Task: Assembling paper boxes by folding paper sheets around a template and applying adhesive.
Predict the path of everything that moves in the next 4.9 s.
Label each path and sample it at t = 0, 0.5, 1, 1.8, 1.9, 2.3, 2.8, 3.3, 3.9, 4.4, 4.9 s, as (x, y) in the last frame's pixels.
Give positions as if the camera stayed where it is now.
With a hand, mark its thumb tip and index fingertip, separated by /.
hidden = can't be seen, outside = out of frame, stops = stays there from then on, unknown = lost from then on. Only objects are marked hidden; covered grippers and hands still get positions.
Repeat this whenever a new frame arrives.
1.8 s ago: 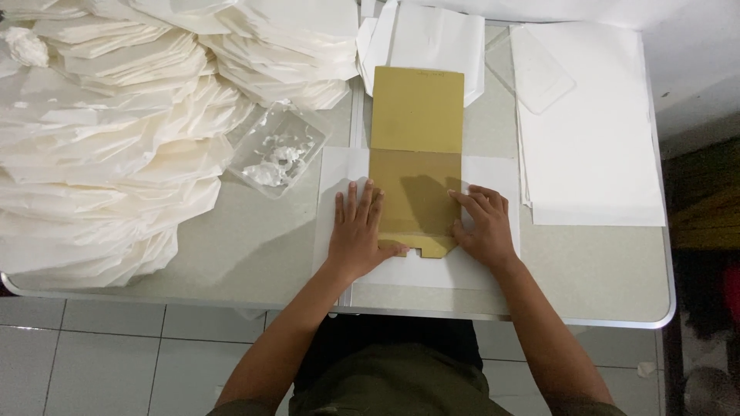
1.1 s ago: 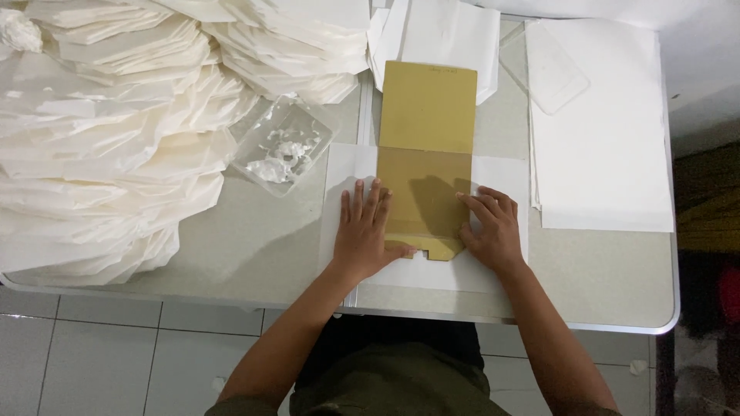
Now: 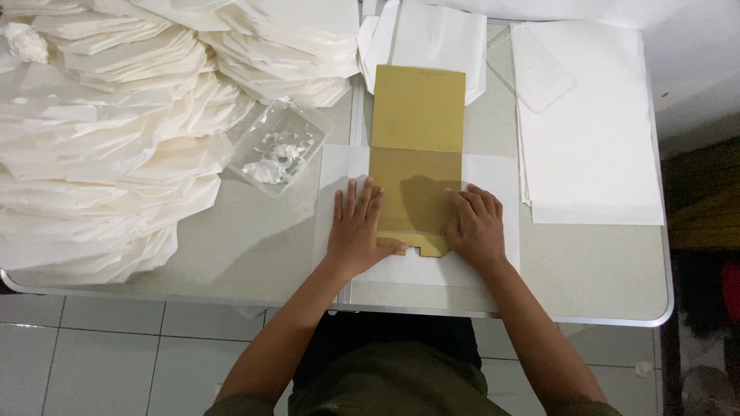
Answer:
white paper sheet: (417, 217) (416, 219) (414, 220) (429, 223) (430, 223) (436, 222) (432, 220) (423, 221) stops
left hand: (406, 248)/(382, 193) (377, 224)/(346, 186) (359, 222)/(321, 183) (380, 209)/(346, 166) (385, 213)/(357, 163) (421, 221)/(435, 164) (371, 208)/(340, 149) (332, 211)/(290, 157) (327, 211)/(289, 156) (321, 215)/(286, 163) (336, 211)/(308, 157)
right hand: (457, 223)/(449, 193) (453, 221)/(448, 194) (454, 220)/(446, 193) (456, 220)/(449, 195) (455, 220)/(449, 195) (469, 221)/(466, 188) (470, 219)/(469, 181) (462, 223)/(458, 185) (462, 223)/(452, 188) (451, 224)/(449, 188) (424, 233)/(459, 174)

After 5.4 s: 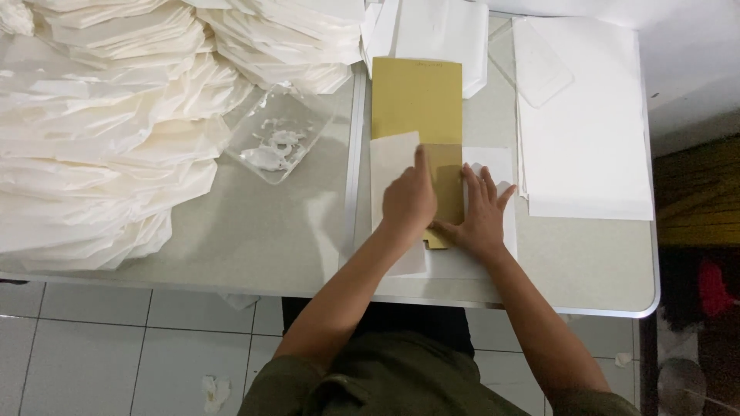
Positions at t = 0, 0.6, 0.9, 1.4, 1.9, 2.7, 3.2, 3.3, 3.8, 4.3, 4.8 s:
left hand: (422, 190)/(419, 149) (429, 199)/(427, 164) (430, 201)/(430, 165) (430, 202)/(431, 168) (428, 198)/(425, 164) (439, 205)/(435, 170) (430, 205)/(438, 180) (427, 206)/(435, 181) (416, 206)/(424, 192) (420, 210)/(402, 170) (421, 212)/(402, 171)
right hand: (425, 224)/(465, 165) (429, 219)/(462, 166) (430, 220)/(462, 166) (430, 218)/(460, 167) (424, 216)/(456, 166) (426, 216)/(454, 164) (431, 200)/(462, 150) (431, 190)/(461, 147) (420, 184)/(452, 143) (414, 161)/(458, 129) (422, 153)/(460, 125)

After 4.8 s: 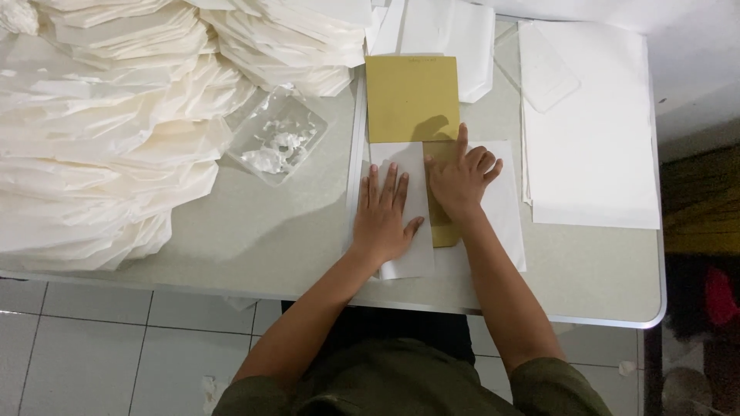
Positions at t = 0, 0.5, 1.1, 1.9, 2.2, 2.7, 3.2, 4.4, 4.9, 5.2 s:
left hand: (423, 217)/(405, 176) (429, 249)/(415, 197) (407, 318)/(406, 256) (430, 204)/(413, 166) (429, 205)/(413, 166) (430, 206)/(414, 168) (430, 207)/(416, 169) (424, 206)/(415, 168) (419, 203)/(415, 168) (426, 208)/(416, 168)
right hand: (426, 157)/(465, 129) (417, 168)/(455, 140) (418, 168)/(454, 139) (448, 182)/(484, 147) (485, 196)/(535, 165) (488, 197)/(539, 158) (488, 189)/(513, 141) (430, 198)/(431, 148) (426, 196)/(432, 149) (430, 195)/(441, 146)

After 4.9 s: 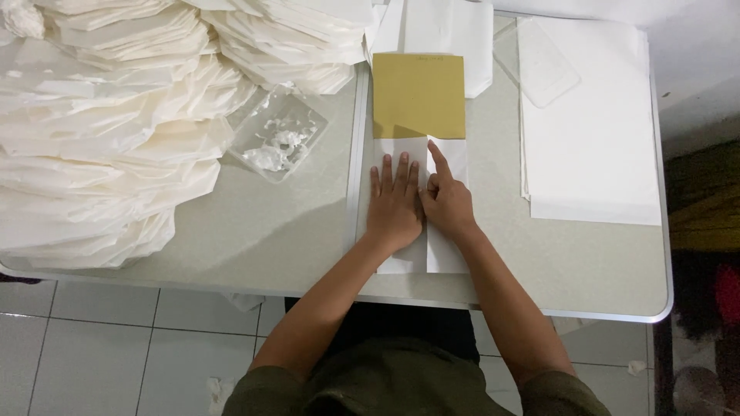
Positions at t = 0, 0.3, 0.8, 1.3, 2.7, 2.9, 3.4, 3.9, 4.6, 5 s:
left hand: (419, 198)/(414, 164) (427, 204)/(415, 164) (422, 195)/(416, 165) (423, 197)/(421, 167) (432, 208)/(427, 170) stops
right hand: (426, 192)/(431, 145) (430, 191)/(441, 142) (431, 191)/(436, 149) (438, 188)/(448, 148) (459, 207)/(467, 175) (464, 212)/(493, 175) (464, 222)/(491, 181) (463, 222)/(488, 183) (466, 276)/(491, 207) (446, 228)/(452, 188)

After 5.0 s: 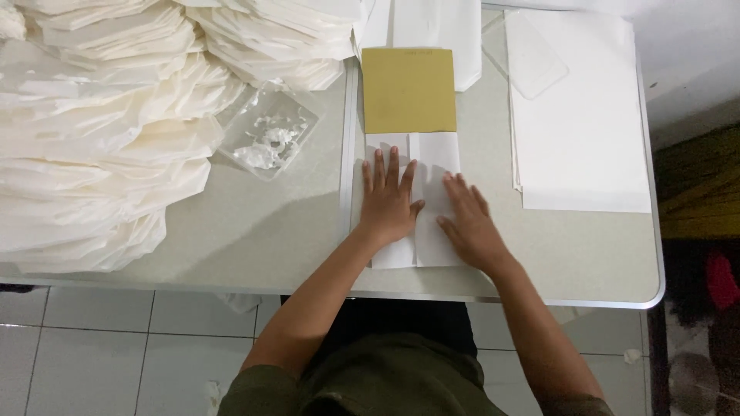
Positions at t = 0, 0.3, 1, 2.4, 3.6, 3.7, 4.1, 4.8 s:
left hand: (423, 199)/(413, 161) (423, 201)/(414, 161) (418, 250)/(411, 205) (424, 214)/(420, 178) (403, 203)/(397, 166) stops
right hand: (438, 219)/(443, 179) (425, 214)/(424, 182) (426, 216)/(424, 182) (431, 213)/(435, 172) (419, 224)/(411, 190) (419, 222)/(411, 191) (435, 200)/(400, 183) (510, 218)/(487, 171)

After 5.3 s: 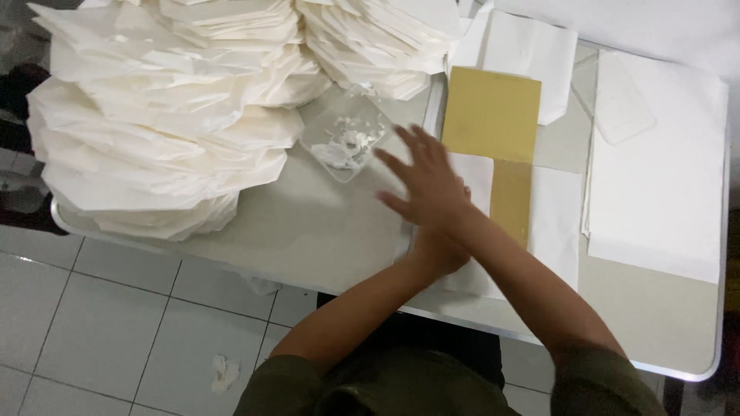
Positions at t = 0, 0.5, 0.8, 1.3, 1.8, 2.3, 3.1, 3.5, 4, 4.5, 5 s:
right hand: (381, 193)/(377, 150) (331, 194)/(336, 151) (428, 179)/(434, 141) (476, 193)/(490, 173) (476, 210)/(489, 184) (478, 219)/(485, 195) (477, 221)/(486, 196) (484, 193)/(496, 163) (471, 194)/(487, 168) (474, 227)/(487, 196) (477, 184)/(497, 153)

